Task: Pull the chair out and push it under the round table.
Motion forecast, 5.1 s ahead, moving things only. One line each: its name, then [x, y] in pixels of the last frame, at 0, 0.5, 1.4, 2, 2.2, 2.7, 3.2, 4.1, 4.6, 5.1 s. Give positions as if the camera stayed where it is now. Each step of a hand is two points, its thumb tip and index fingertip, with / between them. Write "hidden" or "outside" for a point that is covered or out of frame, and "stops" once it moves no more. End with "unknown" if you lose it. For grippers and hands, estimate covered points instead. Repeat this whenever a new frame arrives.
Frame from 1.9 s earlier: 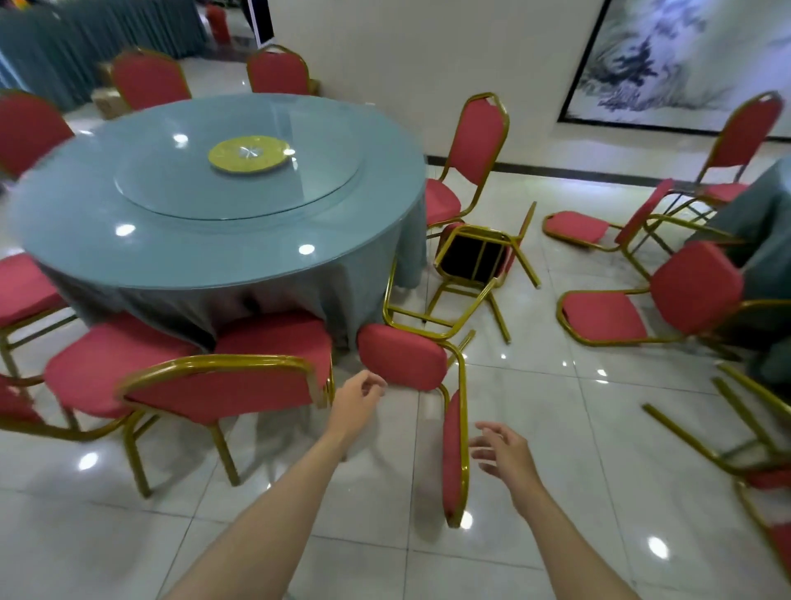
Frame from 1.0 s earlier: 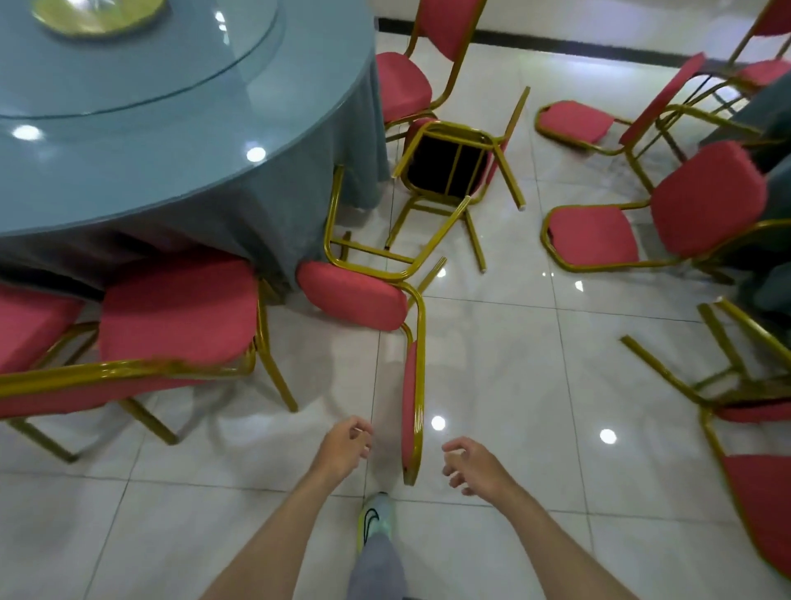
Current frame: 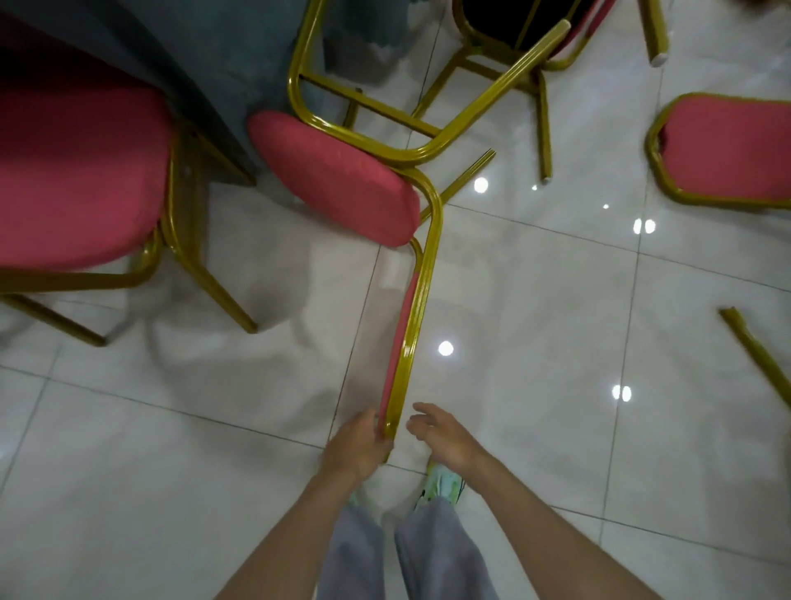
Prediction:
red banquet chair with gold frame: [371, 210] [373, 205] [357, 191] [359, 165] [366, 144] [396, 97] [442, 45] [375, 48] [336, 42] [312, 51]
left hand: [396, 434]/[389, 418] [396, 429]/[393, 418] [334, 456]/[317, 435] [298, 366]/[290, 377] [199, 375]/[180, 391] [375, 379]/[379, 232] outside outside unknown
right hand: [404, 422]/[410, 407] [402, 411]/[399, 413] [285, 551]/[309, 508] [279, 485]/[286, 541] [294, 425]/[313, 491] outside/[534, 54] unknown

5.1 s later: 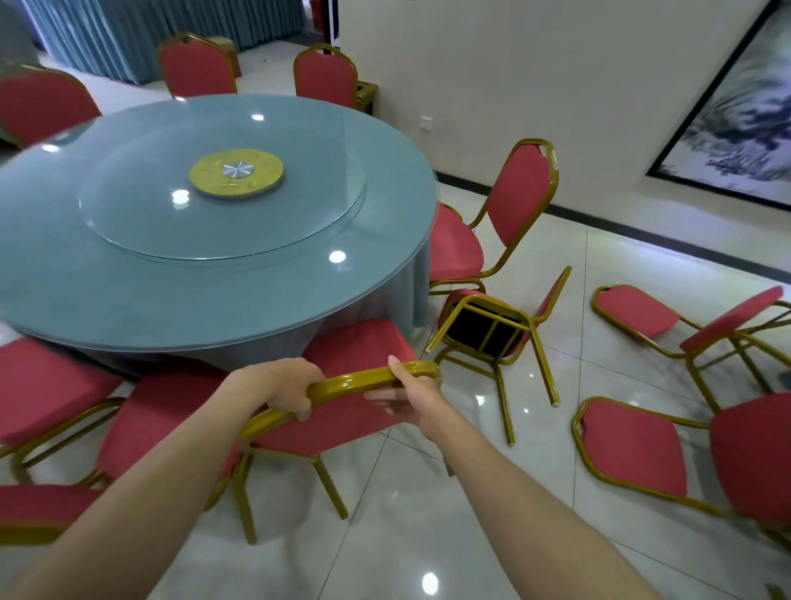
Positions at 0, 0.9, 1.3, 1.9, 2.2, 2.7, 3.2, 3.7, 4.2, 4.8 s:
red banquet chair with gold frame: [346, 390] [411, 356] stops
left hand: [305, 421]/[314, 400] [447, 420]/[427, 427] [542, 413]/[538, 423] [690, 384]/[684, 394] [675, 346]/[675, 355] [683, 295]/[684, 302] [693, 243]/[693, 250] [648, 202]/[651, 206] [625, 179]/[627, 182] [613, 175]/[618, 176]
right hand: [390, 359]/[380, 383] [540, 432]/[528, 436] [630, 444]/[616, 445] [788, 446]/[770, 444] [744, 400]/[730, 404] [745, 332]/[733, 336] [754, 267]/[743, 270] [694, 212]/[687, 216] [659, 178]/[654, 182] [638, 167]/[636, 171]

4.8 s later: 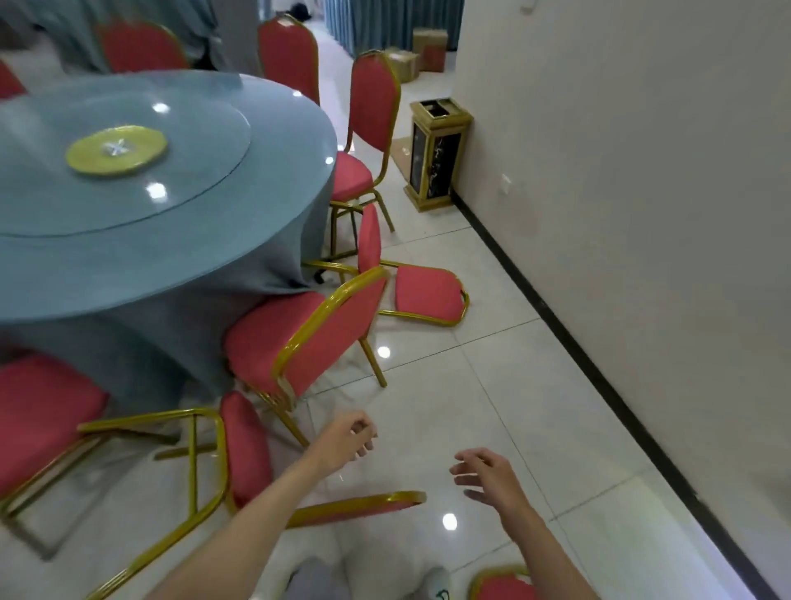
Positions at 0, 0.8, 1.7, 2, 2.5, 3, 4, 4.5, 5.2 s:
red banquet chair with gold frame: [253, 470] [253, 470] [253, 469] [248, 475] [232, 496] [208, 515] [231, 477] [233, 486] [116, 560]
left hand: [369, 430]/[370, 440] [353, 492]/[349, 498] [369, 509]/[368, 495] [366, 518]/[363, 505] [350, 540]/[358, 524] [311, 554]/[316, 551] [303, 495]/[299, 492] [301, 502]/[298, 493] outside
right hand: [464, 459]/[458, 464] [433, 483]/[429, 487] [410, 497]/[410, 493] [405, 506]/[406, 505] [403, 543]/[406, 529] [345, 564]/[363, 552] [399, 463]/[400, 456] [391, 432]/[392, 429] [207, 550]/[217, 532]

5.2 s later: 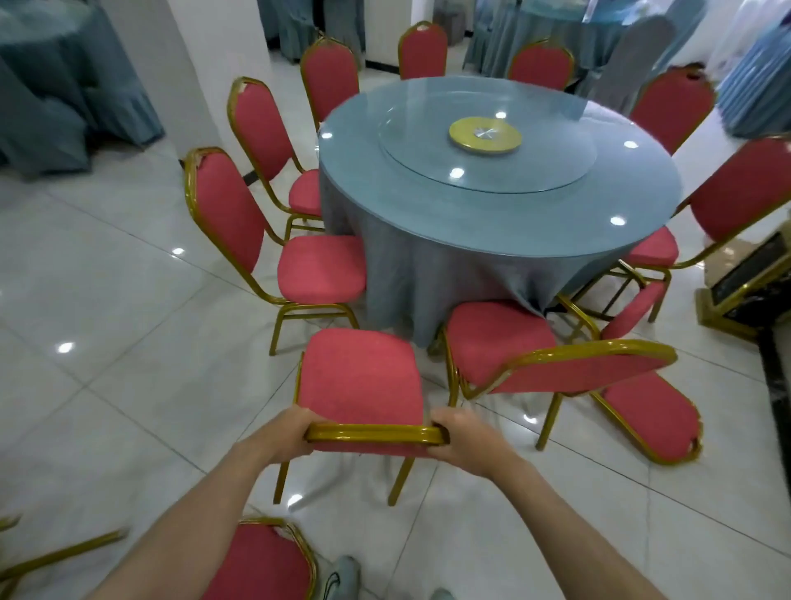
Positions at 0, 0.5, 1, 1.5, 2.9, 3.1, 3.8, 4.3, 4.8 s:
red banquet chair with gold frame: [361, 396] [308, 370] [292, 366] [346, 371] stops
left hand: [308, 446]/[316, 449] [240, 420]/[254, 411] [260, 406]/[280, 380] [386, 342]/[390, 339] [779, 295]/[785, 295] [785, 290]/[790, 290] outside outside [736, 395]/[742, 401]
right hand: [424, 445]/[439, 440] [343, 410]/[347, 400] [336, 418]/[341, 407] [456, 371]/[453, 366] outside outside outside outside [783, 432]/[777, 433]

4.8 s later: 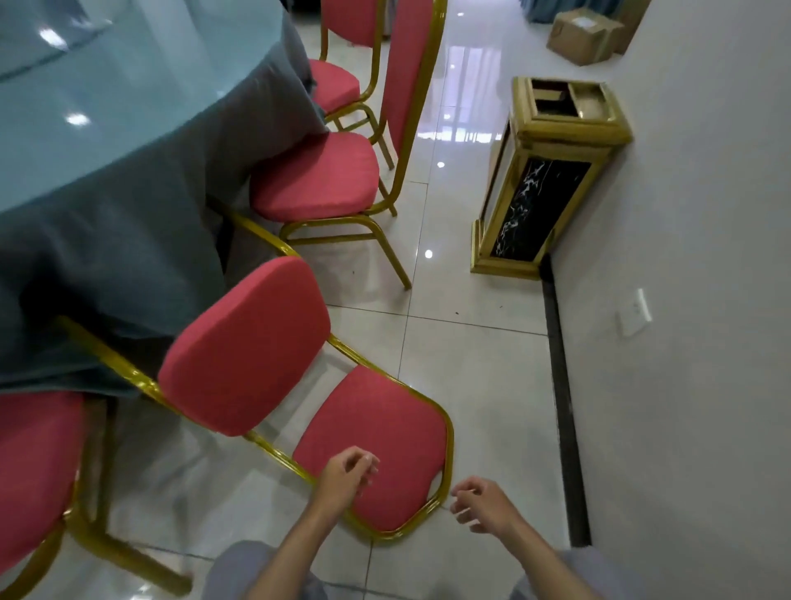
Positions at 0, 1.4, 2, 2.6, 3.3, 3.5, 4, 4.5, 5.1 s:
red banquet chair with gold frame: [290, 384] [271, 368] [261, 355] [242, 338] [200, 324] [188, 309] [177, 302] [189, 325] [209, 327]
left hand: [367, 463]/[377, 473] [372, 506]/[378, 492] [362, 498]/[378, 476] [337, 498]/[357, 493] [194, 509]/[188, 340] [74, 397]/[144, 279] [48, 266]/[100, 217] [31, 313]/[96, 257] [22, 318]/[97, 231]
right hand: [462, 501]/[455, 506] [435, 493]/[439, 496] [464, 483]/[478, 482] [474, 471]/[492, 481] [185, 359]/[230, 395] [114, 253]/[152, 291] [220, 124]/[180, 79] [260, 203]/[235, 199] [282, 207]/[280, 207]

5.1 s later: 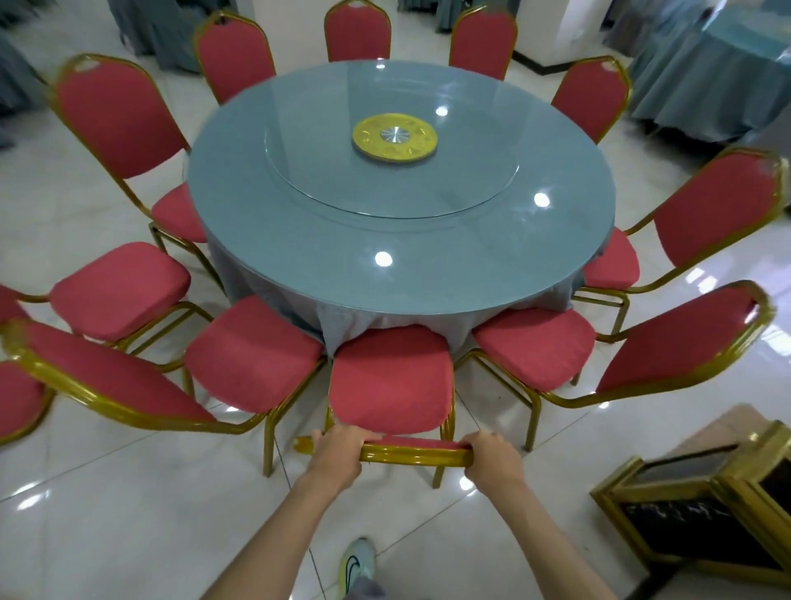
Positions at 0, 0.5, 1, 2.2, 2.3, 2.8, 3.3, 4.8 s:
red banquet chair with gold frame: [225, 371] [225, 371] [225, 371] [225, 371] [225, 371] [225, 371] [225, 371] [203, 389]
left hand: [349, 454]/[388, 432] [362, 439]/[391, 418] [376, 452]/[404, 449] [326, 463]/[342, 446] [286, 471]/[302, 451] [39, 471]/[50, 452] outside outside/[1, 395]
right hand: [459, 458]/[458, 457] [461, 455]/[454, 445] [483, 458]/[478, 447] [407, 469]/[397, 454] [367, 463]/[360, 446] [160, 451]/[148, 451] [73, 372]/[73, 368] [4, 457]/[10, 429]

